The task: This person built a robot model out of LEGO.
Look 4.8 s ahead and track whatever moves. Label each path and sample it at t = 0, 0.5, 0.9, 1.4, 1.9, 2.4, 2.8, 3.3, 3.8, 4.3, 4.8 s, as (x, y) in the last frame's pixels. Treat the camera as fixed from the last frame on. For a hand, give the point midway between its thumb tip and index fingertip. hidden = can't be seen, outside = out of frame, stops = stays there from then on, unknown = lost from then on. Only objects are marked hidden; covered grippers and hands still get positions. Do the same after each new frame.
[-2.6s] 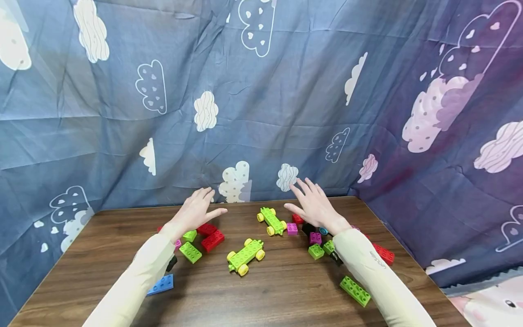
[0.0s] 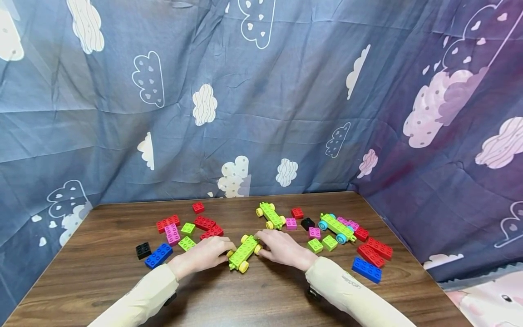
left hand: (240, 256) (243, 260) (242, 261) (245, 265) stops
right hand: (264, 247) (264, 244) (268, 245) (267, 243) (267, 241) (267, 241) (269, 238) (292, 223) (300, 225) stops

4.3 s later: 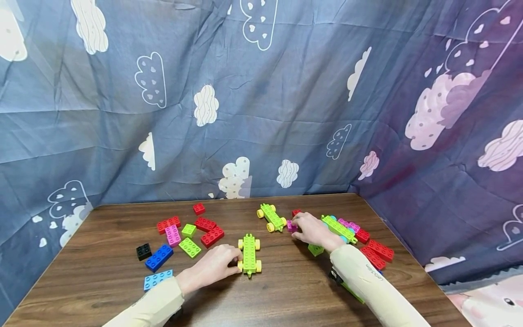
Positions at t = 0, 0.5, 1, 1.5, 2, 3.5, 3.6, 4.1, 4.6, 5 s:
small pink square brick: (292, 226) (292, 230) (291, 232) (291, 234) (289, 230) (258, 235) (257, 236) (253, 239) (251, 241) (249, 241)
right hand: (300, 230) (302, 230) (301, 232) (301, 234) (298, 229) (266, 236) (265, 237) (262, 240) stops

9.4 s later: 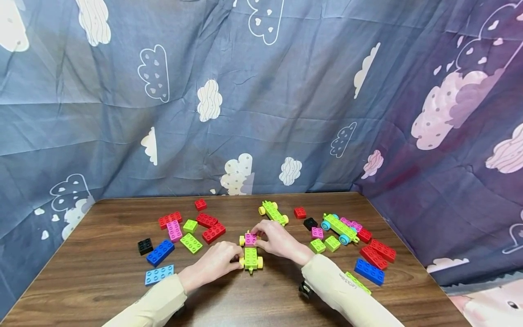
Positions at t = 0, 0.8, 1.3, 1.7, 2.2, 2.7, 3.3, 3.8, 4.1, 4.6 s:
lime green rectangular brick: (191, 243) (191, 243) (191, 243) (191, 243) (191, 243) (191, 243) (195, 247) (198, 248) stops
left hand: (249, 263) (249, 263) (250, 263) (250, 263) (238, 253) (213, 248) (207, 254) stops

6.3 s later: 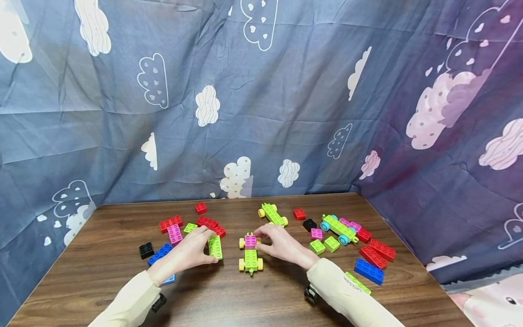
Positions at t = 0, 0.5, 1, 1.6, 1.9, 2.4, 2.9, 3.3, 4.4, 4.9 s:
lime green rectangular brick: (215, 247) (223, 245) (233, 242) (242, 240) (245, 239) (248, 240) stops
left hand: (224, 249) (232, 245) (242, 242) (252, 241) (254, 240) (257, 241) stops
right hand: (263, 241) (266, 243) (266, 249) stops

